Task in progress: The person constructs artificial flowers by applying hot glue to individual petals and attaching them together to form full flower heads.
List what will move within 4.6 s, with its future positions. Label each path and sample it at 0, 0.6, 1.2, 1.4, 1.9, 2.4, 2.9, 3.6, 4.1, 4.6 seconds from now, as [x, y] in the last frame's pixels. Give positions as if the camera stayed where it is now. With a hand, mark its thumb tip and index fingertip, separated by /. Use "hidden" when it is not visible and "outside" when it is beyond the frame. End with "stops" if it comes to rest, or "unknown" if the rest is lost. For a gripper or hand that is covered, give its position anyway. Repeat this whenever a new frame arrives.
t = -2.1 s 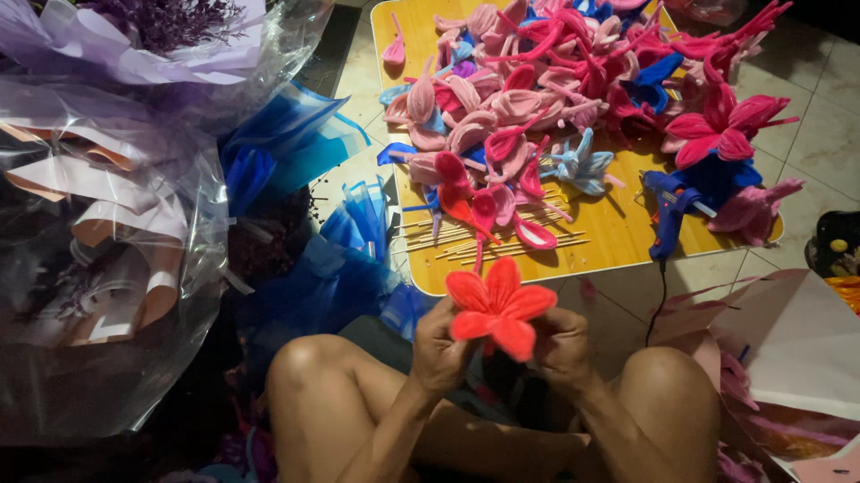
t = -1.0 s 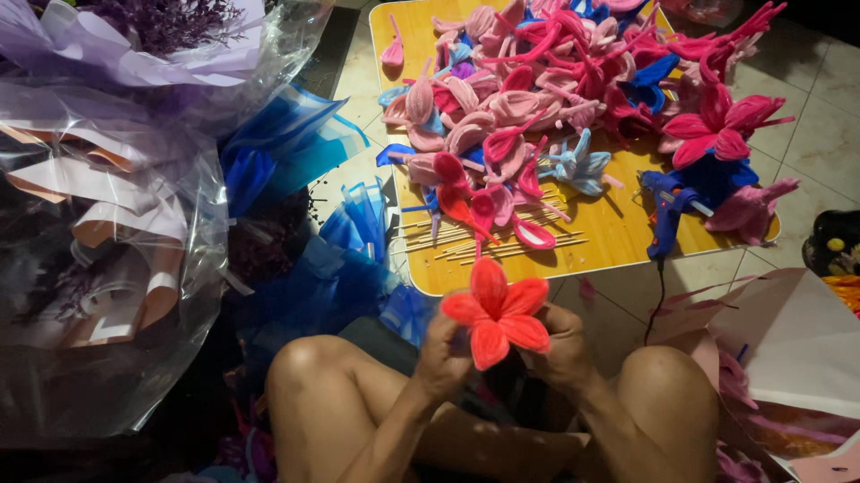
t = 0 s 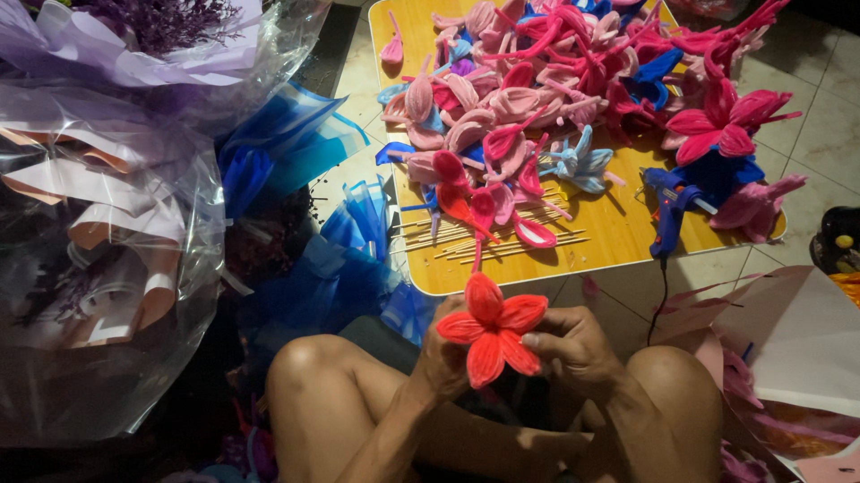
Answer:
left hand: [503, 347]/[492, 328] [500, 342]/[494, 332] [468, 348]/[493, 326] [481, 336]/[486, 316] [499, 343]/[495, 328] [506, 359]/[498, 331] [477, 336]/[485, 316] [499, 342]/[489, 340] [498, 351]/[485, 335] [492, 342]/[481, 329]
right hand: [523, 342]/[509, 325] [519, 337]/[509, 324] [509, 344]/[501, 327] [506, 330]/[504, 308] [502, 352]/[509, 327] [512, 346]/[510, 345] [501, 343]/[506, 316] [501, 347]/[504, 325] [505, 357]/[512, 342] [507, 347]/[501, 327]

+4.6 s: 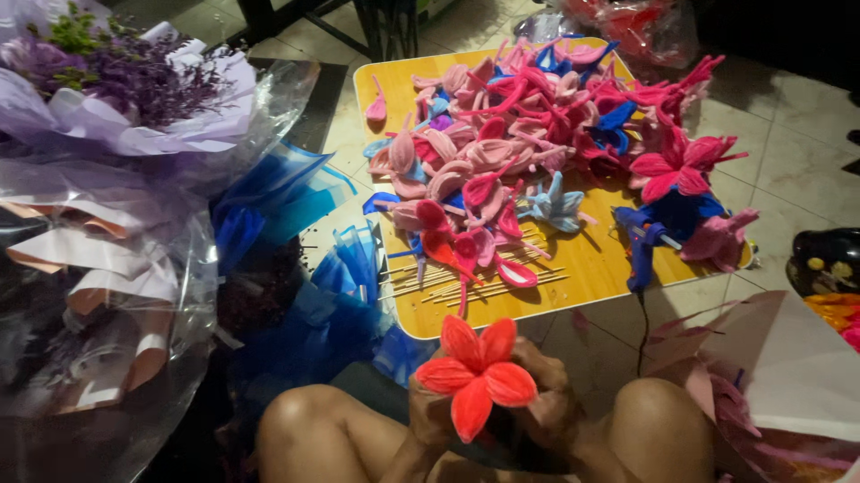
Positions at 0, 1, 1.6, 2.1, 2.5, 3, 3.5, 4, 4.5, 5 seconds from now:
red five-petal flower: [477, 374] [735, 72] [686, 142] stops
light pink petal: hidden hidden hidden [450, 178] [450, 178] [445, 169] [487, 165] [453, 354] [456, 337] [456, 337]
light pink petal: hidden hidden hidden hidden hidden hidden [520, 170] [479, 367] [489, 349] [523, 286]
left hand: [482, 384]/[471, 371] [488, 369]/[490, 353] [484, 365]/[485, 350] [483, 365]/[486, 354] [469, 351]/[475, 355] [465, 350]/[471, 349] [465, 349]/[471, 347] [457, 353]/[456, 346] [467, 363]/[449, 328] [460, 353]/[452, 346]
right hand: [494, 389]/[489, 369] [775, 62]/[803, 26] [739, 100]/[777, 91] [686, 94]/[688, 88] [481, 206]/[463, 186] [450, 189]/[446, 168] [524, 180]/[531, 174] [470, 384]/[473, 357] [481, 361]/[476, 346] [519, 294]/[529, 304]

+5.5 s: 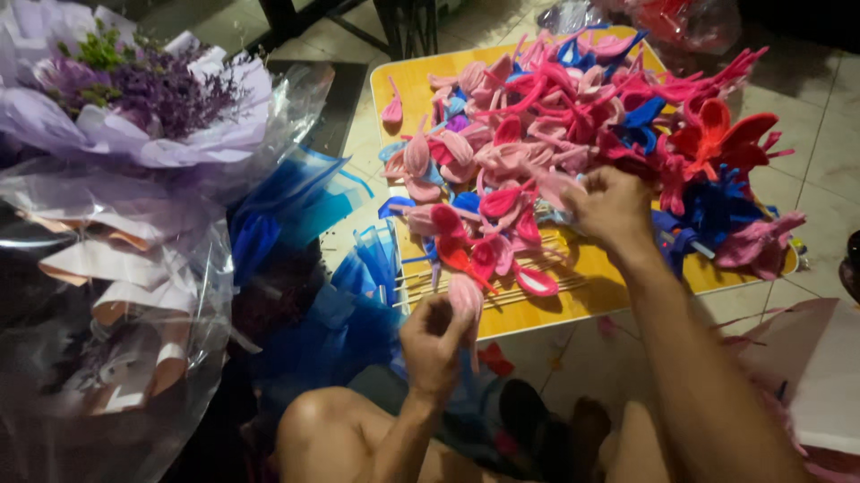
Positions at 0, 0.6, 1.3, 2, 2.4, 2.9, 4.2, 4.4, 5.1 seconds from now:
blue hot glue gun: [677, 240] [677, 240] [677, 240] [677, 240] [676, 241] [610, 350] [557, 370] [555, 371] [703, 265]
light pink petal: [465, 298] [475, 141] [477, 162] stops
hot pink petal: hidden [571, 119] [498, 357] [469, 359] [474, 363] [473, 353] [456, 348] stops
left hand: [468, 304]/[462, 307] [479, 166]/[479, 165] [501, 368]/[495, 360] [475, 371]/[471, 364] [476, 378]/[478, 370] [477, 367]/[475, 356] [459, 361]/[459, 353] [458, 360]/[457, 354] [455, 361]/[457, 361]
right hand: [570, 193]/[574, 196] [570, 133]/[574, 115] [521, 366]/[517, 354] [575, 323]/[584, 318] [655, 254]/[671, 268] [593, 367]/[607, 358] [556, 393]/[571, 401] [554, 395]/[570, 403] [678, 282]/[687, 293]

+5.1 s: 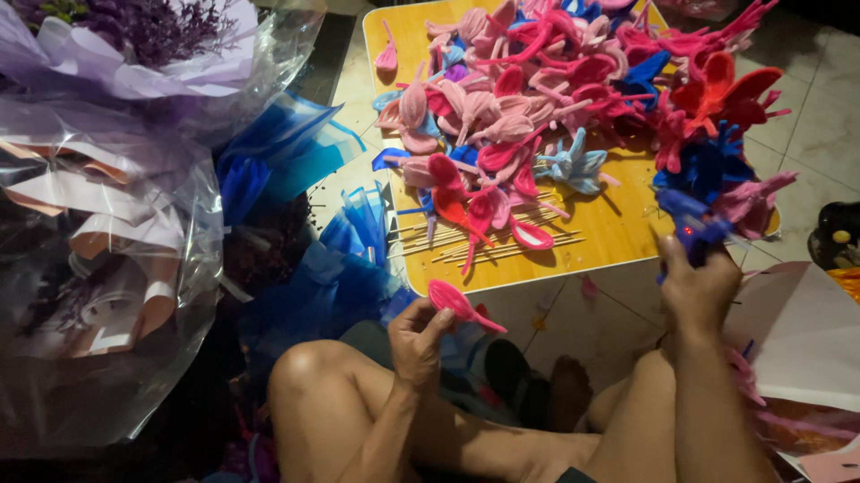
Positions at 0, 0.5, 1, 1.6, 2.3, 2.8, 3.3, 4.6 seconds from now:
blue hot glue gun: [693, 221] [656, 194] stops
hot pink petal: [450, 299] [453, 299] [461, 304] [452, 298] [467, 306] stops
hot pink petal: [443, 170] [443, 170] [443, 170] [491, 182] [509, 298] [501, 299] stops
left hand: [451, 310]/[452, 311] [455, 310]/[455, 310] [463, 316]/[461, 311] [454, 306]/[453, 305] [472, 316]/[470, 317] [475, 313]/[472, 312] [482, 320]/[478, 315] [480, 322]/[477, 317]
right hand: [669, 238]/[676, 249] [635, 226]/[672, 207] [479, 197]/[471, 190] [498, 220]/[498, 203] [512, 313]/[514, 312] [502, 315]/[503, 310] [499, 315]/[499, 314] [495, 320]/[491, 317]

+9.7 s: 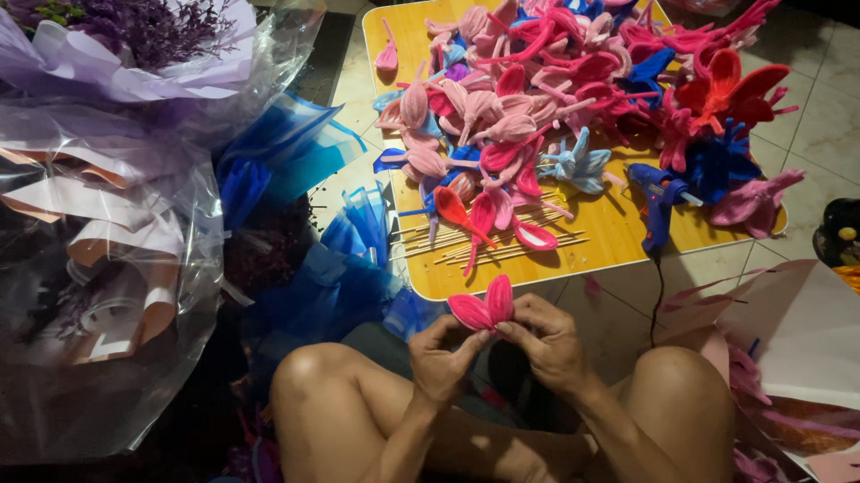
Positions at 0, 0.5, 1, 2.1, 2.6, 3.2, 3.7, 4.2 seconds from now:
blue hot glue gun: [660, 196] [660, 196] [659, 195] [550, 307] [543, 308] [544, 310] [686, 221] [655, 190]
hot pink petal: [469, 311] [458, 335] [454, 333] [433, 325] [434, 325] [426, 323] [441, 323] [444, 326]
hot pink petal: [500, 298] [482, 313] [480, 312] [449, 296] [448, 296] [440, 294] [438, 298] [449, 300]
left hand: [488, 331]/[480, 326] [484, 329]/[480, 316] [477, 330]/[481, 311] [454, 318]/[455, 299] [455, 318]/[456, 298] [444, 315]/[445, 289] [438, 309]/[444, 290] [448, 315]/[456, 297]
right hand: [499, 325]/[496, 326] [508, 320]/[510, 305] [637, 217]/[653, 227] [549, 332]/[574, 350] [545, 333]/[558, 325] [546, 334]/[578, 343] [674, 237]/[674, 239] [631, 215]/[660, 205]

